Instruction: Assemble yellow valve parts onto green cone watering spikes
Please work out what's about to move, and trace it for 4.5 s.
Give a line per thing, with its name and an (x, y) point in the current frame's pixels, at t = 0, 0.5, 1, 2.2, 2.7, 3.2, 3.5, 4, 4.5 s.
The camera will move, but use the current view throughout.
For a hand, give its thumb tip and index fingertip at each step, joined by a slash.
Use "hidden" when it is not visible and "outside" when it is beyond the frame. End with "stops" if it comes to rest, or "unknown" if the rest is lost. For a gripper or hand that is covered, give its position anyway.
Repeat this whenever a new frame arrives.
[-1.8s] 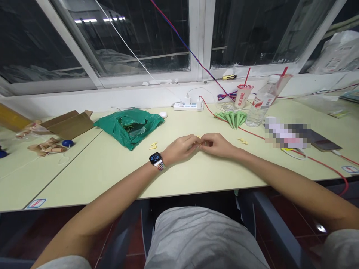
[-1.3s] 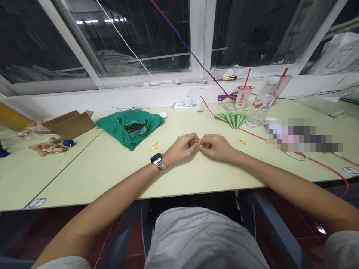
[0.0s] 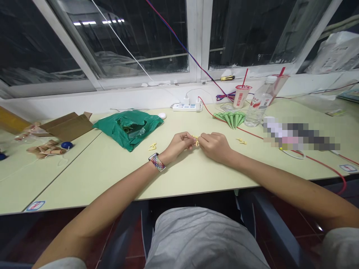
small yellow valve stem: (196, 142) (198, 141) (197, 141) (199, 139) (199, 140) (198, 140) (197, 140) (181, 132) (157, 141)
small yellow valve body: (198, 143) (199, 141) (199, 141) (202, 139) (202, 140) (202, 141) (201, 141) (215, 132) (239, 138)
left hand: (197, 140)/(194, 142) (199, 144)/(196, 143) (197, 140)/(191, 147) (198, 142)/(202, 138) (198, 141)/(197, 144) (198, 141)/(196, 143) (196, 139)/(192, 146) (179, 132)/(178, 134) (154, 139)/(154, 142)
right hand: (202, 140)/(201, 145) (203, 139)/(203, 142) (201, 140)/(203, 145) (205, 139)/(205, 141) (204, 140)/(205, 142) (203, 141)/(204, 143) (203, 141)/(204, 143) (218, 134)/(216, 133) (243, 138)/(239, 138)

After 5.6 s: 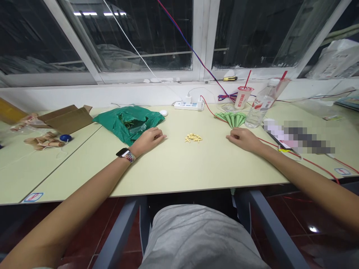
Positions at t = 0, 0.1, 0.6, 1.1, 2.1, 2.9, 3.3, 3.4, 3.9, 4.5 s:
left hand: (166, 136)/(160, 141) (166, 136)/(160, 141) (163, 134)/(163, 138) (164, 133)/(164, 137) (196, 138)/(193, 138) (195, 140)/(194, 142) (195, 136)/(187, 144) (194, 136)/(185, 145) (191, 133)/(187, 144) (193, 134)/(188, 141)
right hand: (228, 137)/(237, 141) (228, 137)/(237, 140) (222, 136)/(223, 139) (202, 137)/(197, 136) (192, 132)/(199, 138) (193, 135)/(200, 140) (192, 143)/(197, 140) (192, 144)/(197, 140) (193, 138)/(197, 137) (193, 138)/(197, 137)

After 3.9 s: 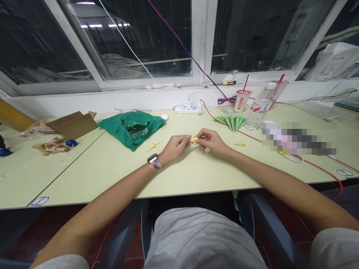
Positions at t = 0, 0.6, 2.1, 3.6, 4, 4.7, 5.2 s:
left hand: (192, 136)/(188, 147) (193, 138)/(189, 145) (165, 144)/(164, 144) (182, 130)/(181, 131) (192, 144)/(193, 144) (191, 143)/(193, 142) (193, 150)/(192, 151)
right hand: (194, 141)/(198, 140) (194, 142)/(197, 140) (234, 142)/(233, 142) (202, 139)/(201, 139) (193, 144)/(197, 145) (194, 140)/(198, 146) (194, 150)/(199, 153)

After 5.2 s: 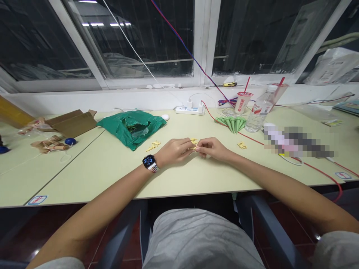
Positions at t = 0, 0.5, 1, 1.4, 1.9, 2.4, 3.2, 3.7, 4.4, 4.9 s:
small yellow valve stem: (194, 149) (195, 149) (195, 147) (193, 146) (194, 146) (195, 144) (158, 133) (155, 141) hidden hidden
small yellow valve body: (196, 149) (198, 149) (198, 148) (198, 147) (198, 146) (197, 144) (234, 135) (240, 141) hidden hidden
left hand: (194, 150)/(192, 152) (197, 148)/(193, 155) (196, 144)/(190, 153) (197, 146)/(193, 147) (195, 145)/(190, 145) (196, 145)/(193, 147) (159, 135)/(159, 136) (153, 140)/(156, 142) (161, 142)/(162, 143) (162, 142)/(163, 143)
right hand: (194, 151)/(199, 154) (195, 151)/(200, 152) (198, 150)/(200, 152) (198, 149)/(200, 151) (198, 149)/(199, 150) (198, 147)/(197, 147) (234, 136)/(233, 136) (240, 140)/(240, 141) (235, 143)/(234, 145) (202, 143)/(199, 143)

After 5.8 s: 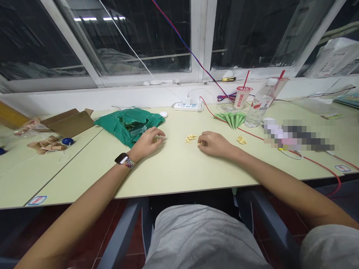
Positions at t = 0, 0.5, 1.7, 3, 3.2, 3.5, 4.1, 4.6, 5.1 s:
small yellow valve stem: (199, 144) (184, 150) (183, 148) (184, 147) (183, 146) (183, 146) (164, 134) (159, 137) (161, 139)
small yellow valve body: (200, 144) (187, 149) (187, 148) (188, 147) (187, 146) (187, 147) (224, 125) (235, 135) (235, 136)
left hand: (164, 138)/(165, 138) (184, 153)/(184, 143) (181, 145)/(181, 144) (183, 147)/(181, 151) (184, 149)/(183, 145) (183, 148)/(185, 148) (164, 135)/(165, 135) (157, 137)/(158, 138) (159, 137)/(161, 139)
right hand: (201, 145)/(201, 146) (185, 147)/(189, 147) (189, 152)/(190, 152) (191, 148)/(189, 149) (191, 148)/(189, 149) (191, 149)/(189, 150) (223, 127)/(223, 128) (238, 136)/(237, 136) (238, 136)/(235, 136)

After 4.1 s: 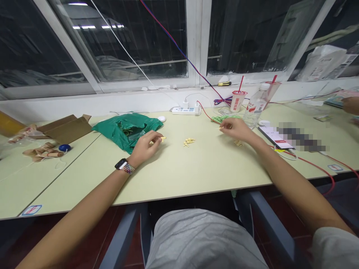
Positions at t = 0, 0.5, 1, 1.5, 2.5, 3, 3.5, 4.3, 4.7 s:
small yellow valve body: (221, 128) (233, 137) (233, 139) hidden hidden hidden hidden hidden hidden
small yellow valve assembly: hidden hidden hidden hidden (190, 150) (184, 149) (181, 150) (182, 151) (183, 154)
left hand: (162, 139)/(164, 139) (156, 141)/(157, 143) (158, 141)/(160, 143) (161, 140)/(160, 145) (162, 138)/(164, 138) (183, 154)/(182, 149) (182, 153)/(179, 152) (180, 151)/(180, 156) (182, 151)/(176, 159)
right hand: (221, 130)/(221, 131) (235, 138)/(235, 138) (235, 138)/(232, 139) (216, 133)/(214, 133) (193, 153)/(190, 150) (179, 147)/(186, 150) (179, 144)/(188, 153) (180, 152)/(186, 156) (184, 156)/(184, 158)

